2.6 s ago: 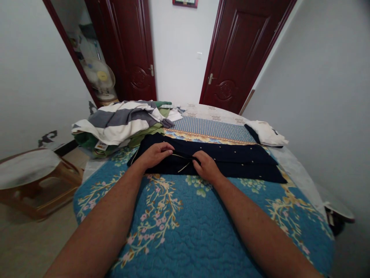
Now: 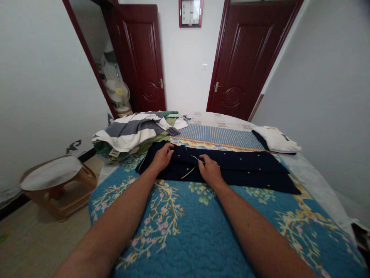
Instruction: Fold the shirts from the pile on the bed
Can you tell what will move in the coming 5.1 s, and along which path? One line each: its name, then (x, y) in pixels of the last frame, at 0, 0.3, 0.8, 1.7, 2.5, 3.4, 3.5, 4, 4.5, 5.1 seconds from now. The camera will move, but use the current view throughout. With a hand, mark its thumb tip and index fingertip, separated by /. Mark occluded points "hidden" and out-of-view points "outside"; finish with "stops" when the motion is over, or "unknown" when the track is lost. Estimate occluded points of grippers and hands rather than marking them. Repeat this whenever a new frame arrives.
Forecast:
navy dotted shirt with light piping: (216, 165) (215, 164) (212, 164) (211, 165) (208, 164) (209, 165) (212, 165) (209, 164) (204, 163) (201, 163)
left hand: (172, 151)/(174, 147) (173, 152)/(175, 149) (174, 154)/(176, 151) (174, 154)/(176, 153) (174, 155)/(176, 155) (179, 152)/(183, 149) (188, 160)/(191, 153) (187, 160)/(183, 152) stops
right hand: (200, 161)/(199, 157) (203, 163)/(200, 159) (196, 154)/(194, 152) (190, 151)/(192, 152) (174, 160)/(179, 153) (190, 163)/(195, 153) (190, 164)/(195, 154) (190, 164)/(195, 154) (228, 165)/(231, 157) (278, 164)/(282, 168)

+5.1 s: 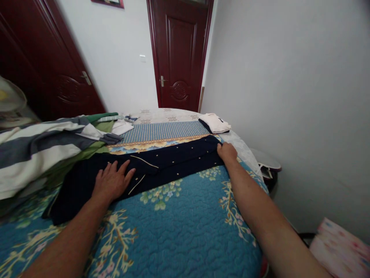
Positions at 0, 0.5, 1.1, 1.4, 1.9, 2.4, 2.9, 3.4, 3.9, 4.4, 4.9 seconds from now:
navy dotted shirt with light piping: (155, 167) (155, 167) (141, 171) (139, 172) (137, 172) (137, 174) (139, 172) (138, 173) (133, 173) stops
left hand: (132, 170)/(127, 161) (133, 170)/(127, 161) (133, 170)/(128, 161) (134, 170)/(128, 161) (134, 170)/(128, 162) (131, 170)/(128, 164) (170, 173)/(177, 164) (170, 174)/(175, 166) (176, 176)/(182, 166) (183, 171)/(182, 158) (182, 172)/(180, 158)
right hand: (219, 145)/(223, 146) (219, 143)/(220, 145) (199, 144)/(198, 141) (180, 161)/(179, 160) (176, 163)/(175, 162) (183, 155)/(177, 154) (181, 161)/(184, 158) (177, 164)/(177, 165) (186, 154)/(186, 147) (184, 159)/(188, 149) (178, 151)/(185, 144)

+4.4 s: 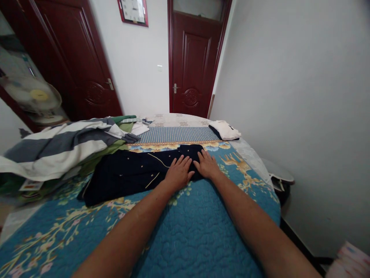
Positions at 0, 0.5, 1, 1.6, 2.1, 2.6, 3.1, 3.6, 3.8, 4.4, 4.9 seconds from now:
left hand: (194, 172)/(194, 160) (193, 173)/(191, 160) (193, 173)/(190, 160) (192, 174)/(188, 160) (192, 175)/(187, 160) (192, 175)/(187, 161) (192, 175)/(186, 161) (183, 174)/(185, 168) (155, 165)/(157, 162) (103, 171)/(101, 177) (106, 174)/(102, 181)
right hand: (194, 162)/(199, 153) (189, 154)/(196, 148) (191, 147)/(197, 144) (202, 168)/(206, 158) (206, 163)/(208, 157) (191, 151)/(196, 148) (194, 149)/(199, 146) (207, 159)/(209, 154) (210, 158)/(209, 158) (205, 157)/(204, 159) (184, 145)/(189, 146)

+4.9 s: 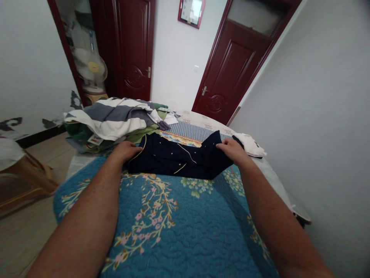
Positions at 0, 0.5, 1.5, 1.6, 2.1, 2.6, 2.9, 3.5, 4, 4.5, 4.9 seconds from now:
navy dotted shirt with light piping: (180, 158) (166, 157) stops
left hand: (143, 149)/(138, 153) (142, 149)/(139, 153) (142, 140)/(139, 138) (152, 138)/(153, 135) (180, 165)/(179, 152) (169, 167)/(175, 152) (170, 168)/(172, 152) (170, 170)/(174, 154) (173, 162)/(166, 164) (171, 165)/(166, 168) (172, 163)/(165, 169)
right hand: (217, 145)/(222, 148) (178, 155)/(181, 152) (167, 155)/(171, 154) (169, 155)/(170, 159) (190, 153)/(192, 148) (202, 146)/(200, 144) (184, 149)/(180, 144) (173, 143)/(173, 142) (176, 141)/(176, 144) (176, 140)/(176, 143) (180, 145)/(180, 138)

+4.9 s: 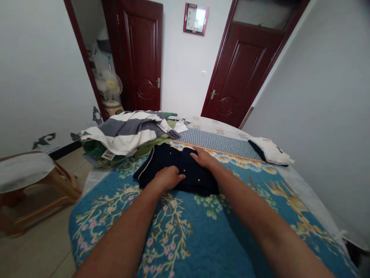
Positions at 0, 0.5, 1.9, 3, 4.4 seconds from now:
left hand: (184, 175)/(177, 181) (183, 176)/(176, 180) (201, 179)/(203, 180) (205, 187)/(192, 161) (195, 175)/(186, 160)
right hand: (191, 153)/(191, 146) (215, 188)/(213, 176) (215, 189)/(216, 187) (211, 174)/(211, 160) (202, 180)/(208, 166)

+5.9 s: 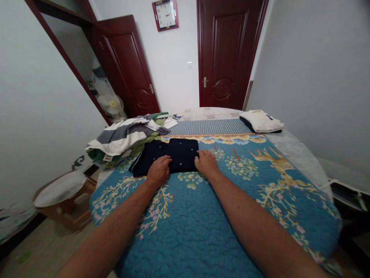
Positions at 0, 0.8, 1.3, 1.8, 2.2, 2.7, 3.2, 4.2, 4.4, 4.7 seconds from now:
navy dotted shirt with light piping: (166, 156) (166, 156) (164, 157) (165, 157) (165, 157) (178, 158) (207, 158) (203, 157) (197, 156) (181, 160)
left hand: (167, 166)/(173, 161) (166, 167)/(171, 164) (166, 170)/(170, 169) (164, 171)/(168, 171) (158, 164)/(161, 163) (151, 161)/(151, 162) (180, 149)/(178, 158) (178, 158)/(172, 159) (177, 159)/(172, 159) (172, 150)/(172, 157)
right hand: (197, 157)/(197, 152) (199, 156)/(198, 151) (200, 156)/(198, 150) (196, 151)/(196, 154) (189, 150)/(191, 151) (200, 149)/(200, 150) (229, 151)/(229, 151) (223, 143)/(223, 143) (208, 136)/(210, 137) (170, 144)/(172, 146)

